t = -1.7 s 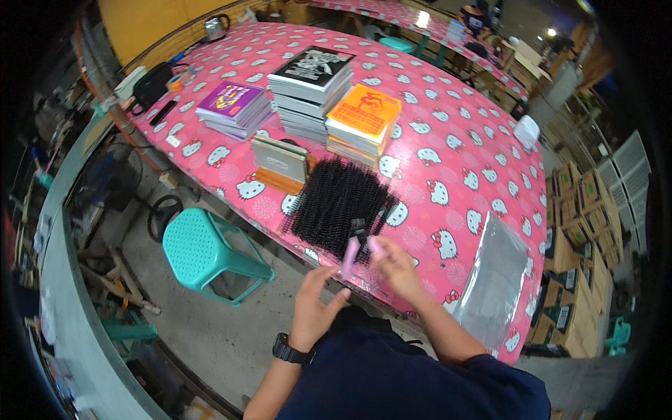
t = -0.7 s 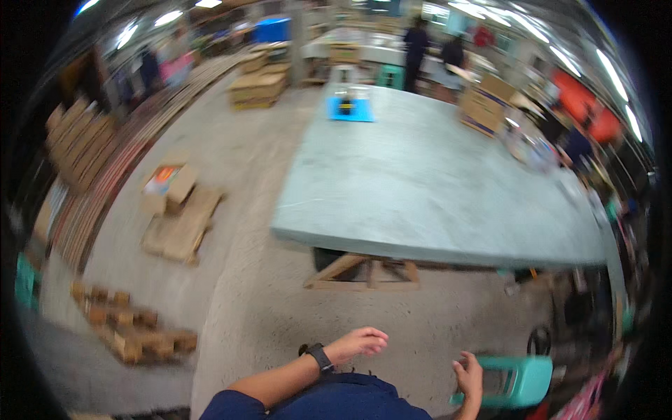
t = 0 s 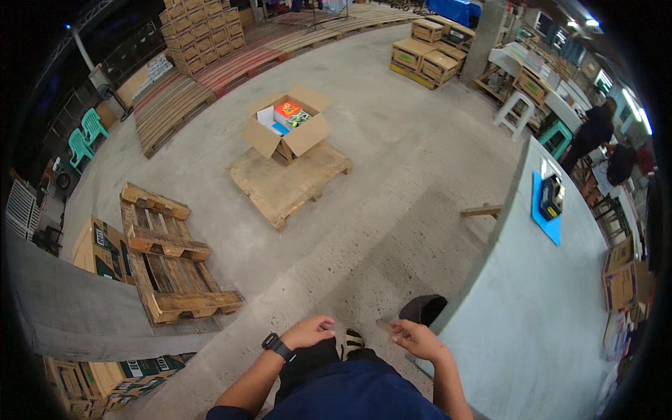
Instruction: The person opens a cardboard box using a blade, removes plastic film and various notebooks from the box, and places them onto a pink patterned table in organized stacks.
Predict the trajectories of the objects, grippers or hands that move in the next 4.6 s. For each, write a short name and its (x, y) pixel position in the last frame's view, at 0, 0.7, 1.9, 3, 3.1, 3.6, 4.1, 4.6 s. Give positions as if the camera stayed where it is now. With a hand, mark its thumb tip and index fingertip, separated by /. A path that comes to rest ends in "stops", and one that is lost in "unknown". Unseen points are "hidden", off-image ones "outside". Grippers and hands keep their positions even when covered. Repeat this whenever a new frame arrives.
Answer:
notebook with navy, red and white cover: (266, 115) (266, 115) (266, 114) (270, 120) (270, 124) (274, 136) stops
left hand: (333, 335)/(331, 323) (277, 144)/(277, 144) (265, 117)/(267, 110) (262, 119)/(264, 118) (265, 123)/(266, 122) (292, 138)/(296, 139) (295, 138)/(300, 139) (292, 137)/(301, 140)
right hand: (396, 340)/(394, 326) (335, 167)/(337, 166) (312, 119)/(312, 117) (314, 119)/(314, 118) (313, 119)/(314, 118) (310, 119)/(313, 117) (310, 122)/(314, 120) (309, 121)/(313, 125)

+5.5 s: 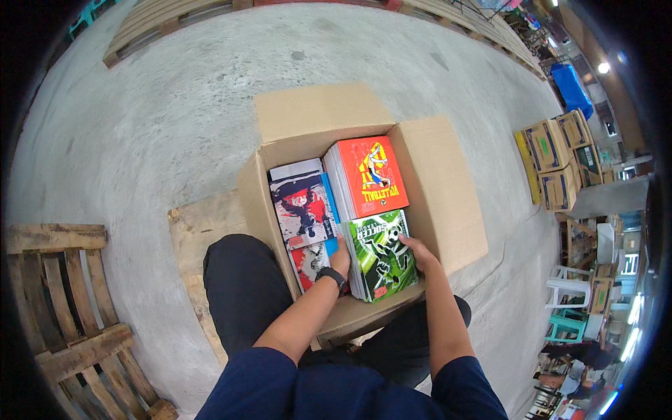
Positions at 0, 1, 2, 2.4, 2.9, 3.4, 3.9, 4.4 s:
stack of green soccer notebooks: (381, 254) (397, 263) outside outside hidden hidden hidden hidden
stack of green soccer notebooks: hidden (370, 269) (581, 322) (587, 384) outside outside hidden hidden
left hand: (339, 237)/(351, 245) (366, 252)/(380, 256) (602, 265)/(577, 268) (608, 360)/(588, 370) unknown
right hand: (399, 237)/(390, 243) (414, 241)/(399, 248) unknown

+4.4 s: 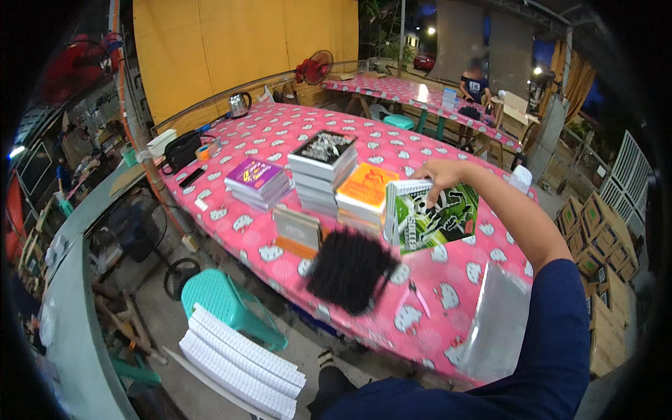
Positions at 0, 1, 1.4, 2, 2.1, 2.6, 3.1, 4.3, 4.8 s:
stack of green soccer notebooks: (432, 215) (350, 178) stops
stack of green soccer notebooks: (239, 367) (322, 175) (364, 163) stops
teal plastic stool: (224, 301) (224, 301) (224, 301) (224, 301) (224, 301) (224, 301) (224, 301) (234, 303) (243, 338)
left hand: (228, 379)/(243, 358) (288, 170)/(301, 170) (355, 140)/(348, 126) (271, 234)/(266, 222) (240, 286)/(234, 277) outside outside outside outside
right hand: (432, 208)/(414, 193) (393, 154)/(378, 152) (382, 163)/(394, 160) (394, 181)/(402, 164) (379, 195)/(381, 178) (244, 404)/(240, 404) (253, 383)/(254, 385) (236, 309)/(243, 321) (260, 355)/(271, 356)

